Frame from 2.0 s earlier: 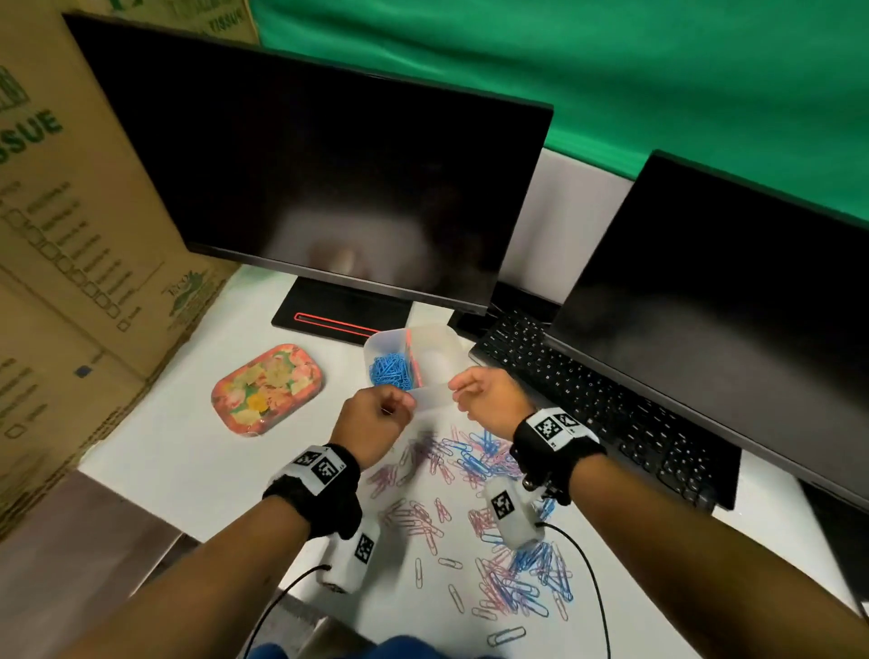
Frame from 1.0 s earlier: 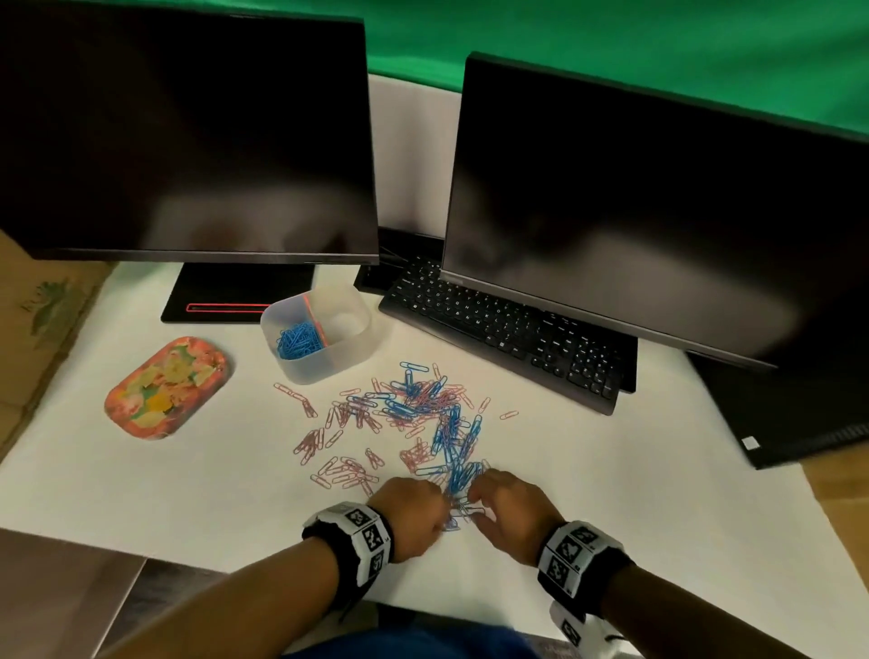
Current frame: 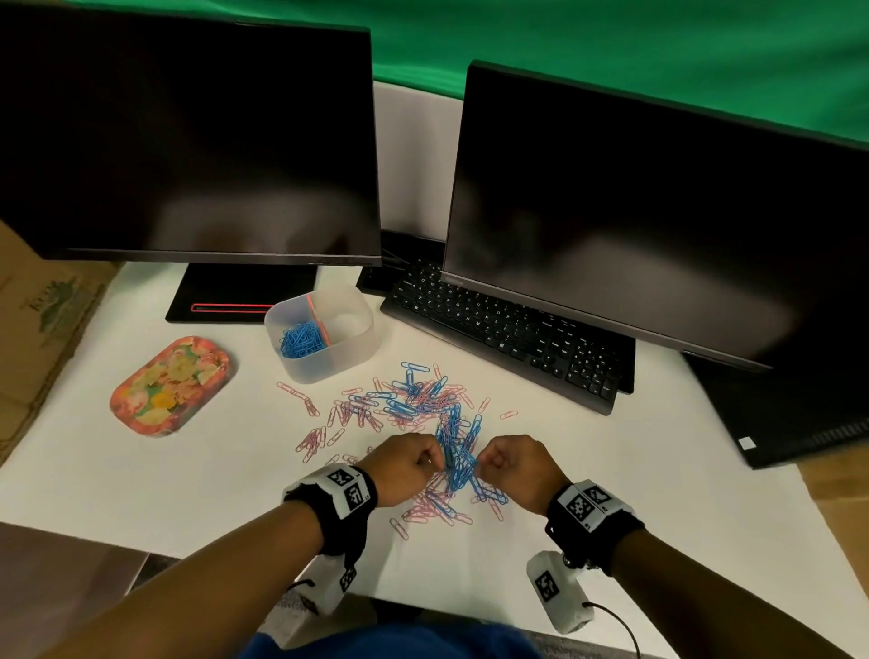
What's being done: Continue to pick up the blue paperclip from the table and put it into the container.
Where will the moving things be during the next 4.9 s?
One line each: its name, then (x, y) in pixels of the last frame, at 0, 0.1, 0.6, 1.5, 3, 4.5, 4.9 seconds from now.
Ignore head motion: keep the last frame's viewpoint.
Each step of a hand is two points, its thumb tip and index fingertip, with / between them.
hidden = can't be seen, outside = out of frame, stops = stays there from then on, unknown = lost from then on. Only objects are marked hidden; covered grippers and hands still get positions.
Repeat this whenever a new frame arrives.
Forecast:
left hand: (427, 463)/(441, 469) (437, 485)/(443, 482) (426, 475)/(431, 477) (314, 364)/(321, 361) (321, 430)/(340, 422) (338, 394)/(346, 390) (330, 391)/(343, 383)
right hand: (477, 468)/(480, 472) (477, 469)/(481, 473) (478, 463)/(480, 465) (373, 377)/(370, 382) (388, 449)/(368, 418) (384, 399)/(367, 388) (385, 401)/(379, 400)

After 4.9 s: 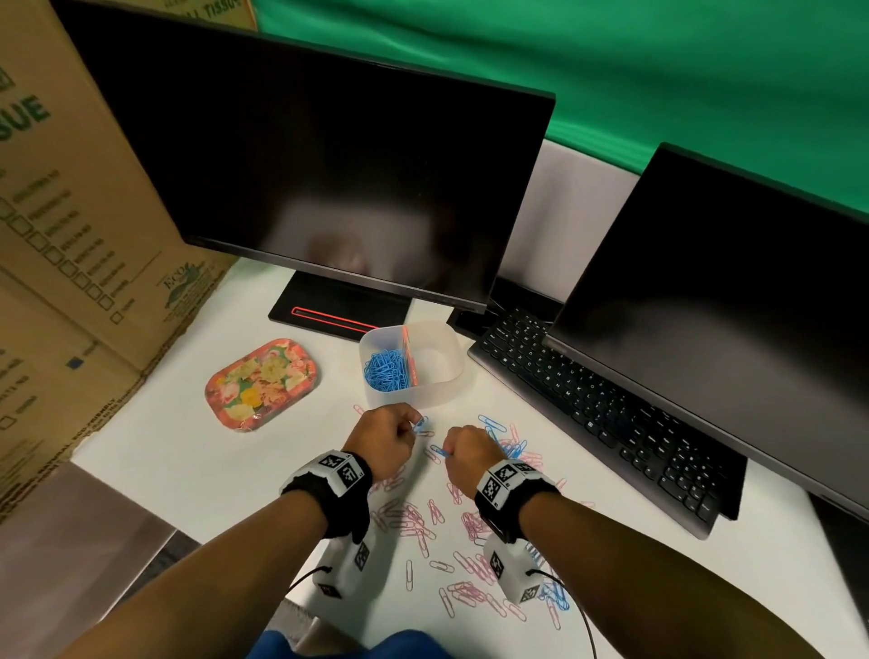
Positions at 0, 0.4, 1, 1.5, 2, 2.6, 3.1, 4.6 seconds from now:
small bunch of blue paperclips: (418, 428) (425, 428) hidden hidden hidden (385, 383) hidden hidden
small bunch of blue paperclips: (439, 451) (491, 431) hidden hidden hidden (451, 417) hidden hidden
left hand: (406, 431)/(420, 425) (415, 441)/(430, 424) (504, 507)/(504, 505) (493, 529)/(493, 533) (484, 481)/(499, 484) (390, 342)/(411, 361) (381, 311)/(380, 321) (503, 514)/(506, 517)
right hand: (456, 453)/(449, 449) (499, 453)/(492, 434) (559, 512)/(560, 518) (563, 584)/(561, 582) (566, 551)/(558, 555) (439, 399)/(426, 392) (400, 349)/(395, 337) (552, 556)/(550, 553)

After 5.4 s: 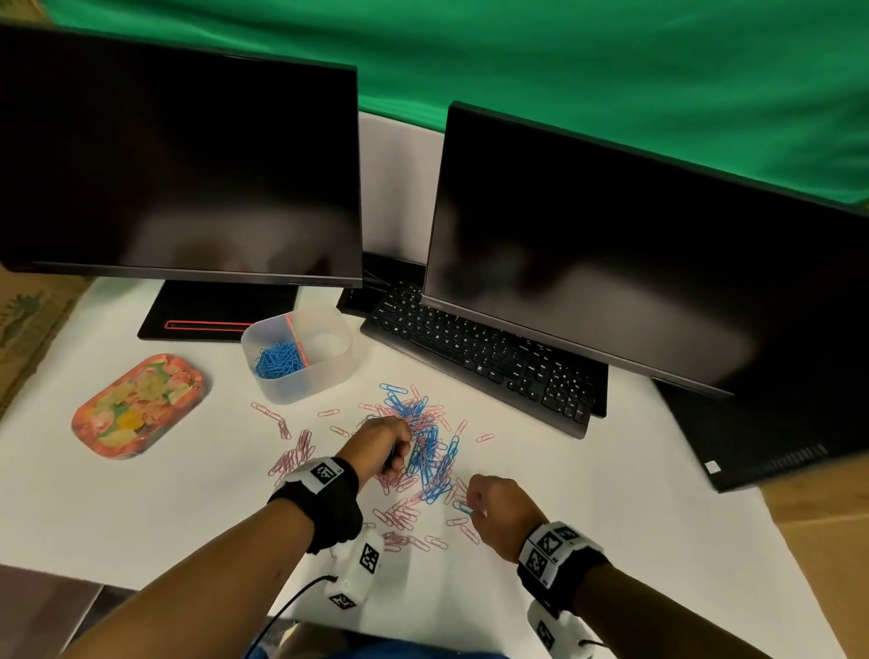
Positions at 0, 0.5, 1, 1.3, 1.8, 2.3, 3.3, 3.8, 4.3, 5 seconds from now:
blue paperclip: (464, 510) (453, 494) hidden hidden hidden hidden hidden hidden hidden hidden
small bunch of blue paperclips: (395, 451) (368, 450) hidden hidden hidden hidden hidden hidden hidden hidden
small bunch of blue paperclips: hidden hidden hidden hidden hidden hidden (429, 442) (451, 436) hidden hidden
left hand: (404, 437)/(405, 442) (387, 421)/(389, 429) (266, 344)/(280, 350) (257, 333)/(264, 335) (341, 391)/(351, 389) (394, 482)/(430, 450) (378, 459)/(391, 448) (379, 445)/(386, 439) (397, 429)/(388, 440) (393, 446)/(383, 446)
right hand: (479, 510)/(471, 506) (463, 503)/(454, 498) (318, 383)/(315, 378) (281, 340)/(279, 343) (393, 381)/(378, 385) (452, 495)/(438, 450) (448, 443)/(435, 442) (453, 447)/(447, 443) (444, 428)/(442, 430) (454, 431)/(445, 438)

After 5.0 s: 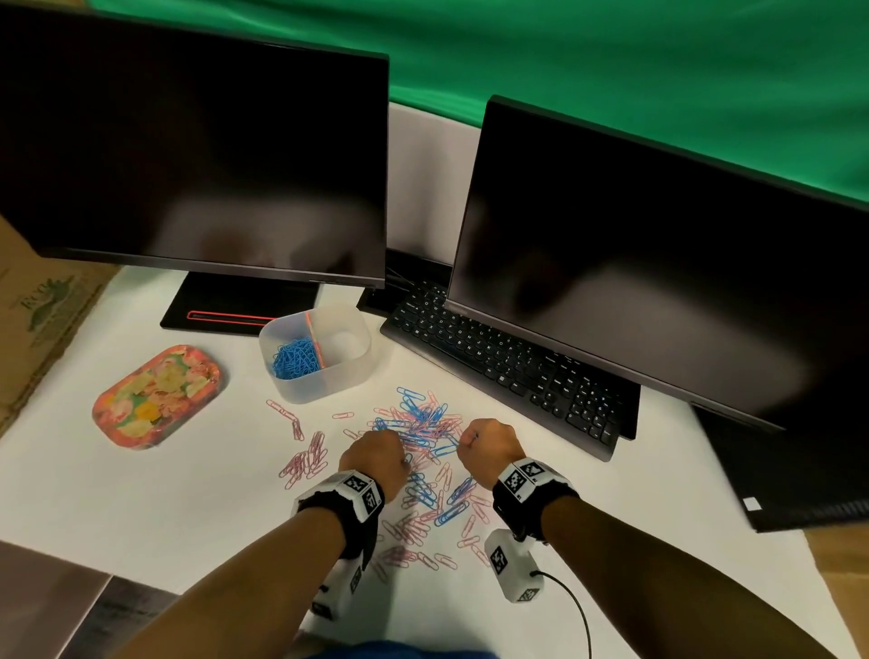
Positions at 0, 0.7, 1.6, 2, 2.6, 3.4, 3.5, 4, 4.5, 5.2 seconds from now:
small bunch of blue paperclips: (407, 459) (344, 414) hidden hidden hidden hidden hidden hidden hidden hidden
left hand: (407, 455)/(397, 454) (350, 387)/(366, 386) (282, 320)/(291, 321) (385, 463)/(392, 466) (391, 480)/(387, 480) (401, 472)/(405, 454) (400, 470)/(410, 453) (429, 454)/(421, 467) (430, 495)/(423, 498) (419, 506)/(422, 506)
right hand: (471, 444)/(462, 451) (400, 402)/(388, 397) (333, 326)/(321, 329) (436, 451)/(433, 458) (452, 482)/(450, 488) (454, 484)/(443, 473) (454, 481)/(442, 472) (456, 480)/(444, 465) (456, 480)/(441, 467) (464, 485)/(447, 467)

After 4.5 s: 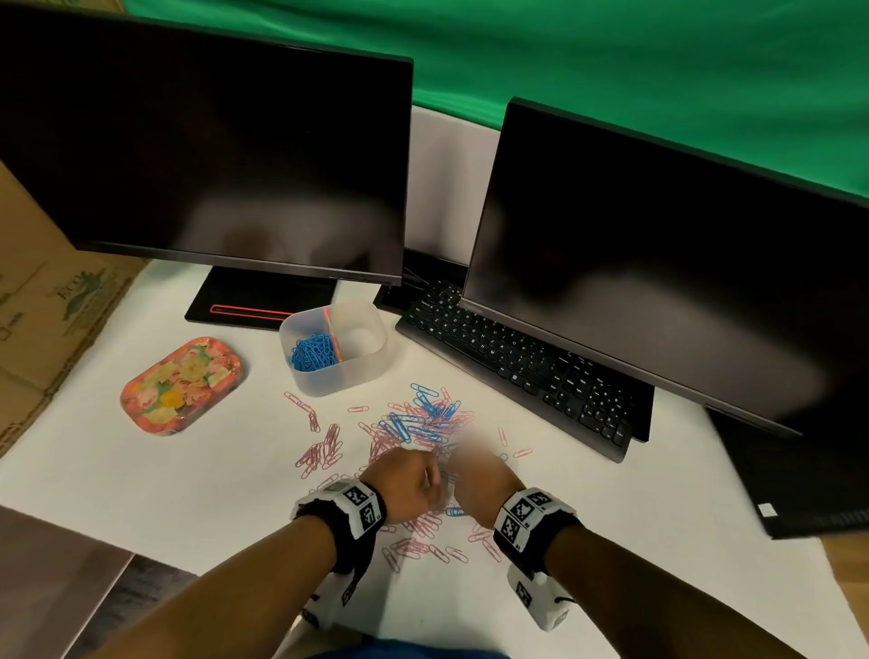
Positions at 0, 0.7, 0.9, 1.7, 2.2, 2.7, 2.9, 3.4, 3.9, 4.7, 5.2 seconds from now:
small bunch of blue paperclips: hidden hidden hidden (415, 449) (462, 446) (459, 451) (458, 453) (456, 458) (386, 423) hidden hidden
small bunch of blue paperclips: hidden hidden hidden (452, 449) (509, 468) (504, 468) (502, 467) (497, 467) (441, 414) hidden hidden
left hand: (442, 489)/(436, 491) (431, 499)/(433, 500) (413, 482)/(418, 486) (409, 455)/(424, 448) (456, 434)/(452, 456) (459, 483)/(461, 483) (450, 477)/(452, 478) (441, 462)/(456, 457) (392, 411)/(404, 410) (296, 330)/(304, 334) (378, 382)/(388, 378)
right hand: (468, 475)/(453, 463) (476, 480)/(459, 462) (475, 482)/(459, 465) (468, 465)/(451, 463) (497, 453)/(502, 458) (509, 497)/(509, 495) (512, 498)/(513, 496) (520, 485)/(503, 472) (450, 414)/(449, 428) (321, 336)/(322, 332) (442, 416)/(431, 423)

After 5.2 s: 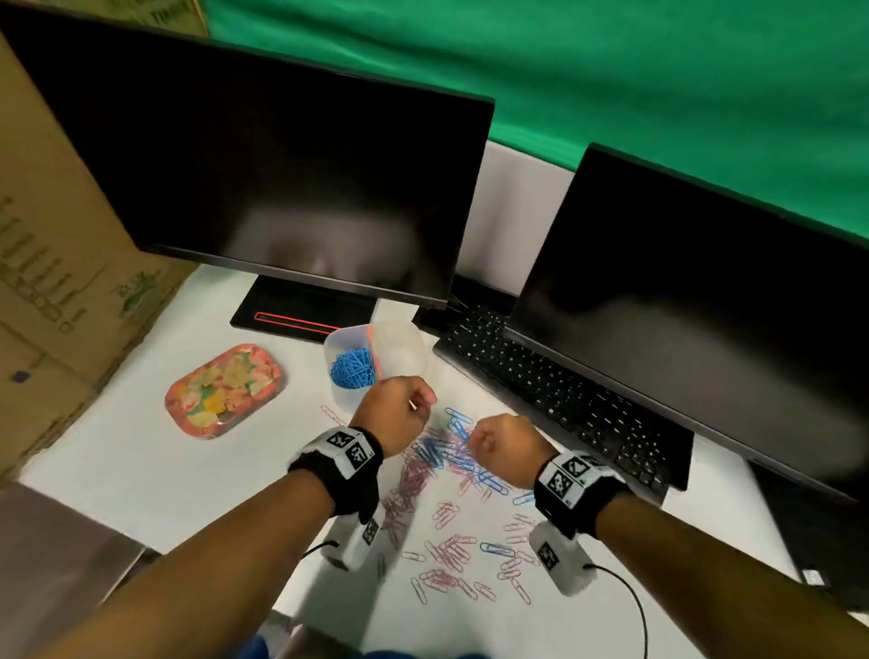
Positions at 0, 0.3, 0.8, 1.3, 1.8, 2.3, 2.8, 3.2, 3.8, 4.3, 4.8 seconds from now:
small bunch of blue paperclips: hidden hidden (442, 447) (440, 448) hidden hidden hidden (493, 461) (406, 423) (328, 369) hidden
left hand: (421, 406)/(431, 404) (430, 443)/(446, 437) (426, 447)/(434, 454) (436, 445)/(450, 440) (469, 473)/(465, 476) (481, 473)/(475, 469) (477, 475)/(483, 478) (481, 470)/(489, 457) (410, 407)/(424, 405) (330, 353)/(343, 358) (340, 346)/(349, 347)
right hand: (482, 447)/(470, 453) (499, 550)/(492, 539) (500, 544)/(484, 529) (516, 490)/(511, 485) (523, 503)/(516, 510) (579, 496)/(561, 492) (541, 498)/(537, 497) (542, 506)/(530, 508) (483, 456)/(480, 457) (373, 359)/(365, 354) (447, 391)/(437, 392)

